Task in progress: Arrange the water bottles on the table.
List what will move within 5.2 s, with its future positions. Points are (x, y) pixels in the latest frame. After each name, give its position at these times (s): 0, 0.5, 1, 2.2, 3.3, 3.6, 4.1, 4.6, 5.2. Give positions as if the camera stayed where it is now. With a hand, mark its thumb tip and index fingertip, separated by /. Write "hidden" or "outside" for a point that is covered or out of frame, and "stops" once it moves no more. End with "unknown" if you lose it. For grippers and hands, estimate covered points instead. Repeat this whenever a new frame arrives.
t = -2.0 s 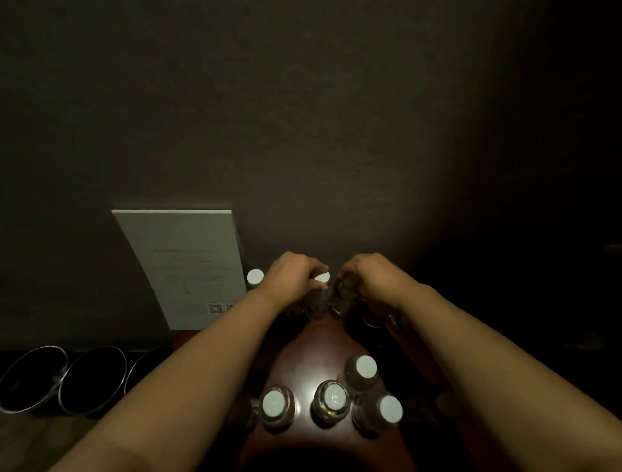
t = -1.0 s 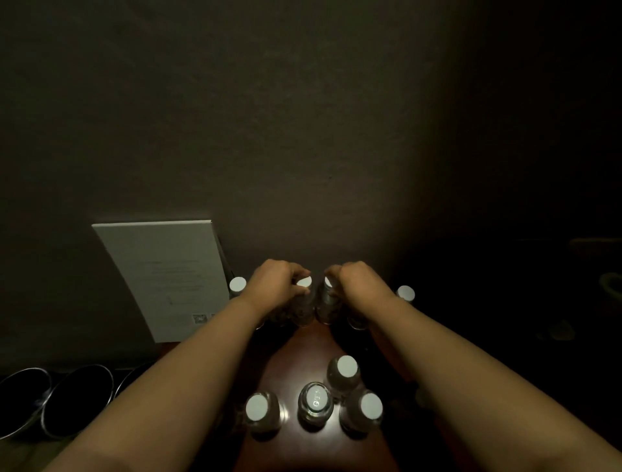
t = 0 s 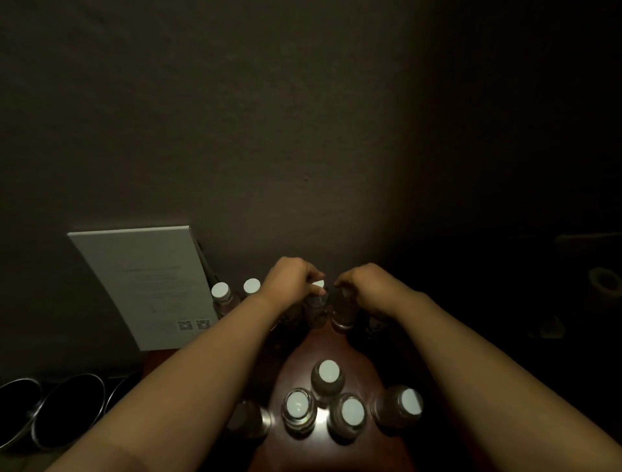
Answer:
clear water bottle with white cap: (372, 306) (372, 306) (372, 306) (372, 306) (372, 306) (372, 306) (372, 306) (389, 315) (374, 306)
left hand: (323, 290)/(320, 271) (324, 292)/(321, 272) (323, 292)/(321, 272) (323, 291)/(322, 273) (322, 290)/(321, 271) (323, 290)/(322, 271) (333, 293)/(328, 264) (352, 292)/(349, 271) (352, 294)/(348, 273)
right hand: (352, 291)/(335, 282) (356, 290)/(345, 283) (350, 293)/(348, 285) (340, 290)/(340, 273) (339, 290)/(346, 284) (339, 291)/(344, 280) (344, 276)/(357, 254) (386, 301)/(378, 283) (376, 292)/(367, 276)

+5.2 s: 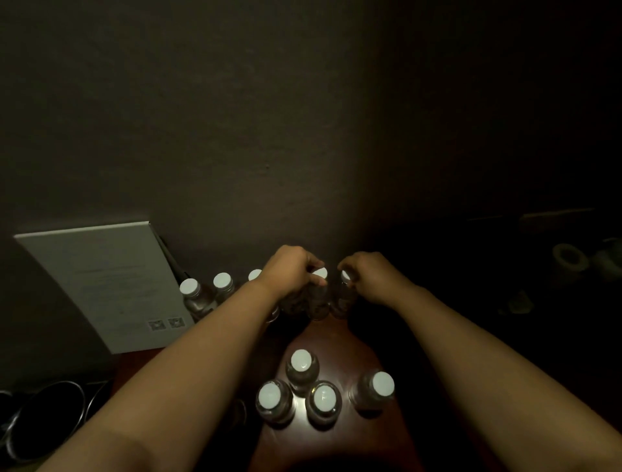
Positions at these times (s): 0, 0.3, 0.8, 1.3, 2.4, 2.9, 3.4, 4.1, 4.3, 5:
clear water bottle with white cap: (374, 390) (374, 390) (374, 390) (374, 390) (374, 390) (371, 395) (378, 320) (374, 289) stops
left hand: (324, 282)/(321, 262) (323, 282)/(321, 261) (324, 281)/(322, 262) (310, 297)/(307, 284) (292, 441)/(279, 408) (330, 364)/(316, 336) (324, 338)/(311, 314) (318, 338)/(307, 316) (317, 338)/(305, 317) (315, 339)/(303, 322)
right hand: (348, 279)/(340, 264) (347, 278)/(339, 263) (350, 287)/(341, 258) (379, 329)/(374, 312) (392, 416)/(394, 382) (374, 390)/(378, 368) (389, 301)/(385, 299) (379, 277)/(383, 275) (377, 273)/(378, 272) (379, 280)/(378, 275)

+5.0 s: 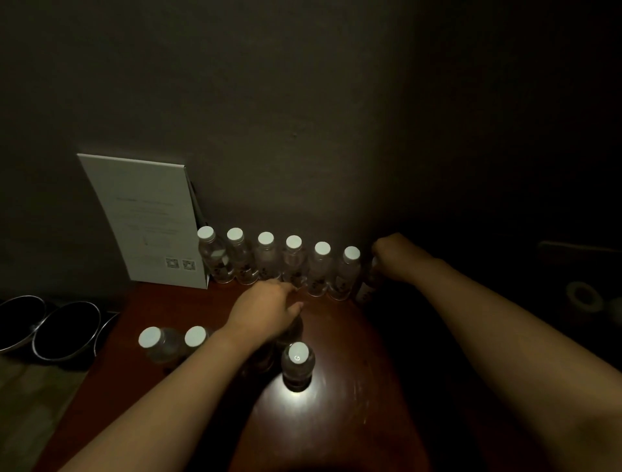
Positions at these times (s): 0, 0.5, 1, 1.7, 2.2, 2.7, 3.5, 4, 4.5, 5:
clear water bottle with white cap: (162, 346) (162, 346) (162, 346) (162, 346) (162, 346) (153, 357) (188, 287) (200, 276) stops
clear water bottle with white cap: (197, 339) (197, 339) (197, 339) (197, 339) (197, 339) (201, 351) (228, 288) (230, 276) stops
left hand: (303, 301)/(297, 286) (296, 304)/(291, 289) (287, 303)/(282, 287) (228, 308)/(229, 288) (146, 333)/(154, 307) (163, 348)/(159, 327) (184, 269)/(183, 266) (196, 257)/(201, 252) (197, 262)/(200, 257) (198, 269)/(206, 253)
right hand: (376, 267)/(377, 263) (377, 269)/(377, 266) (373, 272)/(375, 266) (301, 288)/(299, 274) (223, 339)/(226, 316) (193, 335)/(196, 323) (221, 269)/(231, 270) (223, 255)/(232, 258) (228, 259)/(231, 259) (222, 261)/(225, 256)

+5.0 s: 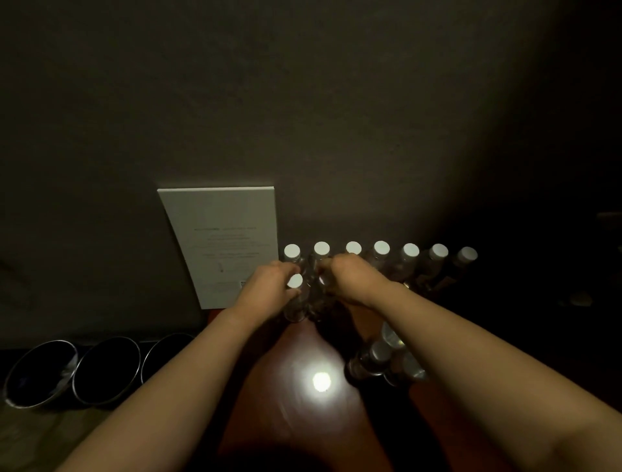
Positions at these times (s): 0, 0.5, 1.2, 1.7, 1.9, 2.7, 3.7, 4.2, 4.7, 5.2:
clear water bottle with white cap: (391, 337) (391, 337) (397, 334) (386, 324) (375, 318) (352, 294) stops
clear water bottle with white cap: (406, 368) (406, 368) (406, 368) (406, 368) (406, 368) (406, 368) (406, 368) (414, 369) (416, 360) (394, 302)
clear water bottle with white cap: (369, 361) (369, 361) (369, 361) (368, 361) (356, 359) (349, 355) (350, 357) (378, 359) (386, 360) (385, 357)
left hand: (297, 290)/(298, 272) (290, 310)/(281, 297) (395, 369)/(385, 341) (386, 359)/(379, 339) (368, 355)/(365, 344) (361, 351)/(354, 324) (361, 352)/(353, 328) (392, 354)/(384, 332) (401, 351)/(389, 327) (397, 352)/(387, 328)
right hand: (323, 279)/(319, 273) (376, 295)/(375, 270) (408, 328)/(391, 311) (392, 318)/(389, 315) (381, 305)/(381, 302) (355, 278)/(352, 276) (385, 292)/(386, 279) (424, 360)/(417, 335) (428, 343)/(427, 338) (399, 291)/(399, 287)

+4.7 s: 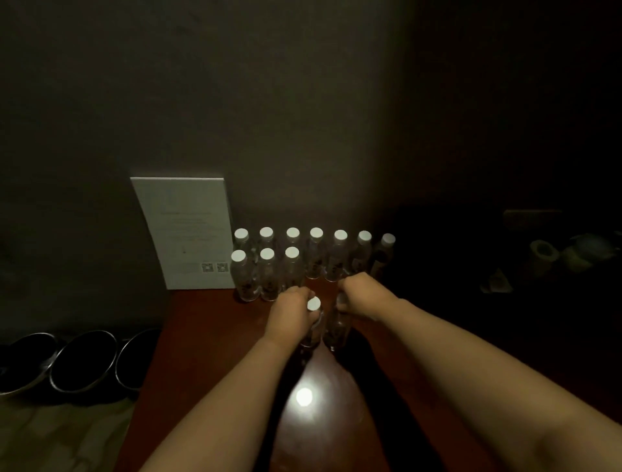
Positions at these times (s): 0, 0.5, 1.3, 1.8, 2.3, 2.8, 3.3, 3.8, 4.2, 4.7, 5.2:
clear water bottle with white cap: (338, 322) (323, 275) (315, 271) stops
clear water bottle with white cap: (312, 322) (311, 318) (311, 320) (311, 319) (311, 319) (311, 319) (307, 322) (346, 285) (340, 274) stops
left hand: (318, 308)/(312, 291) (316, 310)/(311, 292) (316, 312)/(310, 294) (316, 312)/(311, 293) (317, 312)/(312, 293) (307, 318)/(297, 289) (281, 324)/(280, 298) (309, 309)/(301, 285) (309, 311)/(299, 287) (308, 314)/(300, 290) (301, 310)/(290, 290)
right hand: (340, 302)/(343, 300) (321, 261)/(324, 260) (316, 254)/(313, 251) (316, 256)/(314, 251) (316, 263)/(313, 245) (324, 305)/(317, 289) (311, 305)/(309, 290) (350, 269)/(350, 264) (343, 258)/(344, 257) (341, 254)/(341, 253) (337, 263)/(339, 245)

